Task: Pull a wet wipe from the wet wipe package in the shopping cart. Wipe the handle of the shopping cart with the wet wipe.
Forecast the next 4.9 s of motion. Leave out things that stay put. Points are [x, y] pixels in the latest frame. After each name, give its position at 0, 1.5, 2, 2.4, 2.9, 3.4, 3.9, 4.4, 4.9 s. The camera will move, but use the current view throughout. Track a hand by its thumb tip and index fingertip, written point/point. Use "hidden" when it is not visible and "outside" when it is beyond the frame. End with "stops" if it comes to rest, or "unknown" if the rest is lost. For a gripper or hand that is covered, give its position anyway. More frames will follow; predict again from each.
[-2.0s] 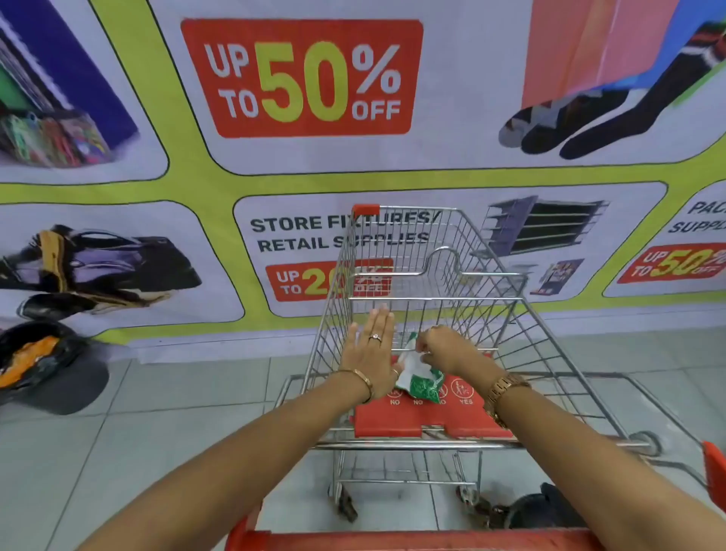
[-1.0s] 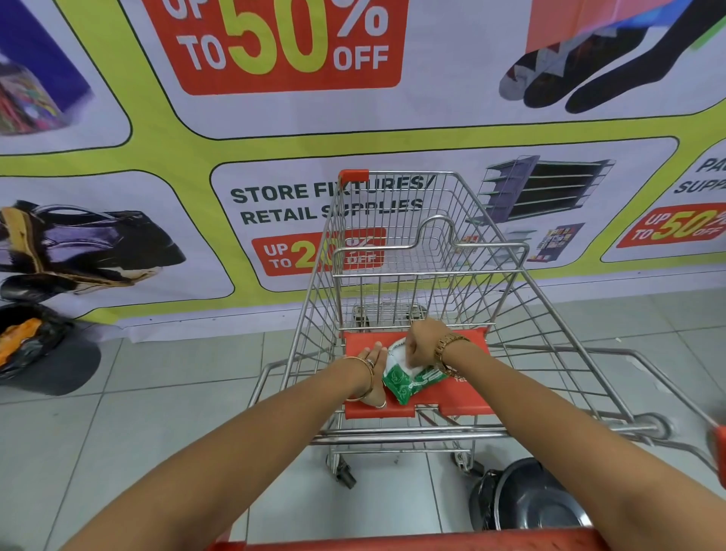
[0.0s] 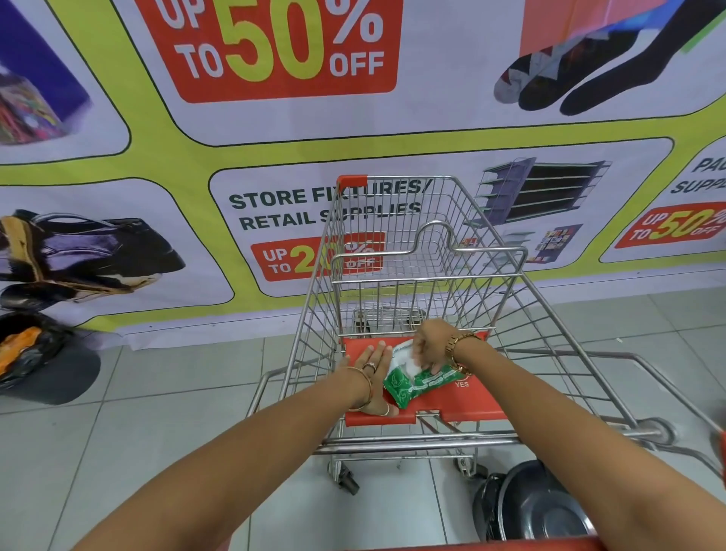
white wet wipe: [405, 358] [425, 277] [417, 325] [410, 330] [445, 368] [465, 385] [497, 434] [488, 534] [482, 549]
left hand: [396, 412]/[389, 347] [429, 321]/[418, 304] [397, 337]/[386, 335] [375, 342]/[378, 347] [383, 342]/[383, 354] [383, 363]/[385, 369] [353, 391]/[362, 405] [325, 512]/[329, 528] [353, 522]/outside
right hand: [421, 363]/[420, 361] [451, 278]/[449, 277] [452, 299]/[453, 305] [454, 309]/[453, 313] [474, 359]/[470, 324] [491, 380]/[510, 367] [560, 414]/[574, 410] [608, 484]/[634, 495] [607, 494]/[591, 491]

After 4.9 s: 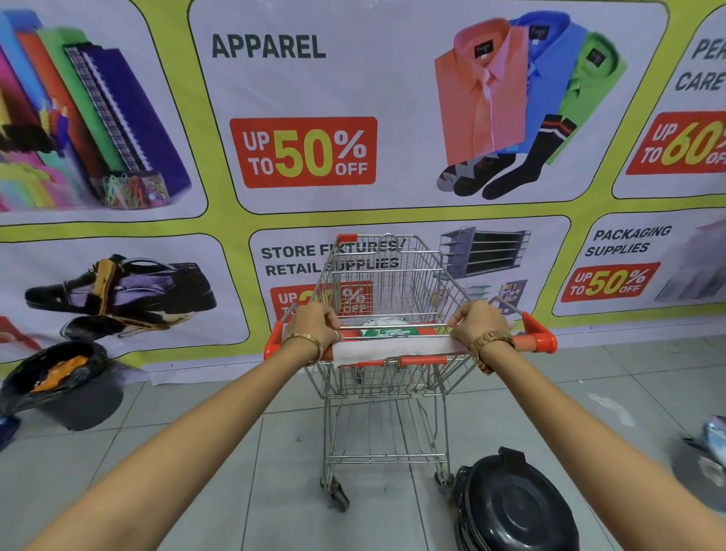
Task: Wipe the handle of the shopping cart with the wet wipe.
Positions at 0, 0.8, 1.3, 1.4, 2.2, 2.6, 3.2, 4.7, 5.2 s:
white wet wipe: [397, 348] [434, 345] [424, 343] [445, 344] [419, 346] [447, 345] [432, 346] [467, 344] [459, 347]
left hand: [338, 335]/[340, 333] [321, 326]/[314, 321] [320, 325]/[311, 309] [322, 326]/[313, 309] [321, 325]/[313, 307] [321, 325]/[314, 309] [322, 325]/[313, 310] [366, 326]/[357, 308] [364, 330]/[354, 309]
right hand: [453, 323]/[449, 327] [390, 332]/[398, 349] [380, 330]/[388, 353] [402, 332]/[407, 347] [373, 339]/[379, 354] [395, 333]/[399, 348] [377, 337]/[381, 343] [418, 332]/[417, 344] [404, 333]/[403, 344]

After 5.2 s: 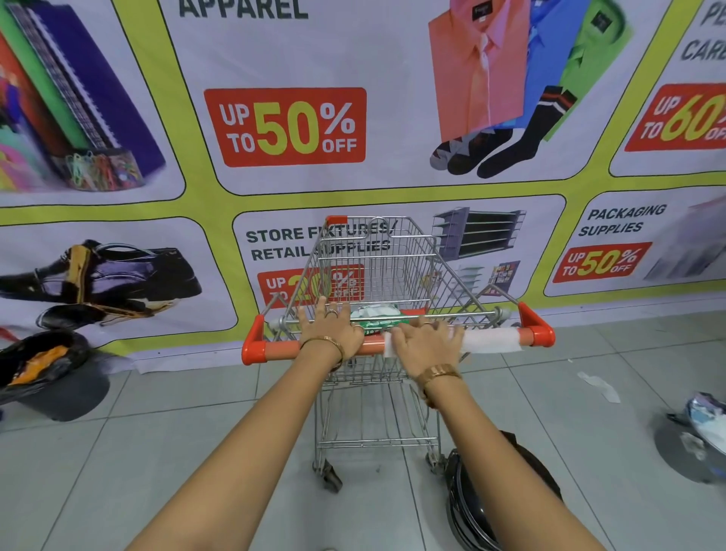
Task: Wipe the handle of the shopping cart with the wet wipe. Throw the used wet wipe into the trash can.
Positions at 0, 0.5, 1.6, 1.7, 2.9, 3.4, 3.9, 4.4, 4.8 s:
white wet wipe: [455, 341] [447, 343] [456, 343] [451, 343] [497, 335] [488, 339] [419, 338] [448, 282] [606, 354]
left hand: [354, 323]/[343, 300] [352, 324]/[343, 299] [354, 322]/[342, 299] [350, 322]/[339, 298] [356, 318]/[345, 295] [354, 315]/[340, 286] [346, 297]/[328, 278] [437, 297]/[432, 297] [545, 341]/[551, 346]
right hand: [397, 327]/[395, 338] [389, 330]/[388, 336] [403, 329]/[401, 337] [395, 333]/[392, 336] [445, 324]/[447, 334] [449, 336]/[445, 335] [385, 322]/[380, 335] [509, 260]/[485, 245] outside/[664, 322]

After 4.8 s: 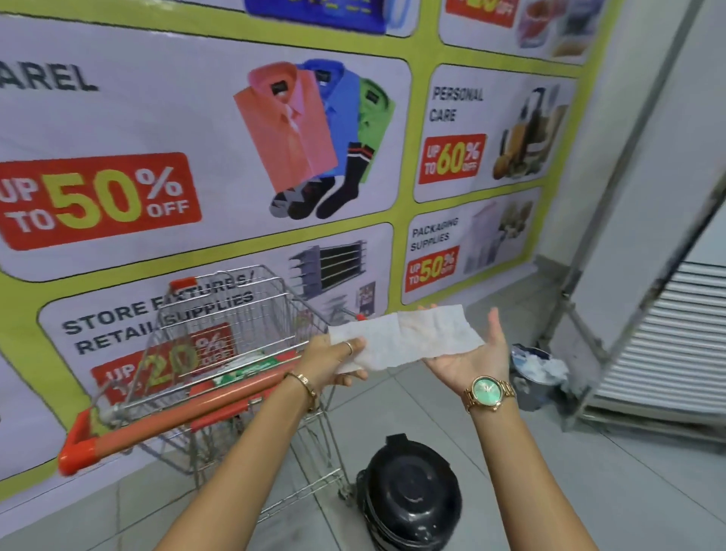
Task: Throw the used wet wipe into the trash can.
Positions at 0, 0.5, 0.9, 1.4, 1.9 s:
white wet wipe: [404, 337] [475, 383] [468, 408] [438, 435] [421, 449]
left hand: [366, 342]/[369, 344] [435, 375]/[435, 374] [431, 400]/[429, 399] [414, 437]/[409, 438] [410, 446]/[397, 441]
right hand: [481, 306]/[431, 303] [521, 396]/[508, 385] [513, 415]/[509, 411] [468, 427]/[468, 431] [446, 432]/[448, 442]

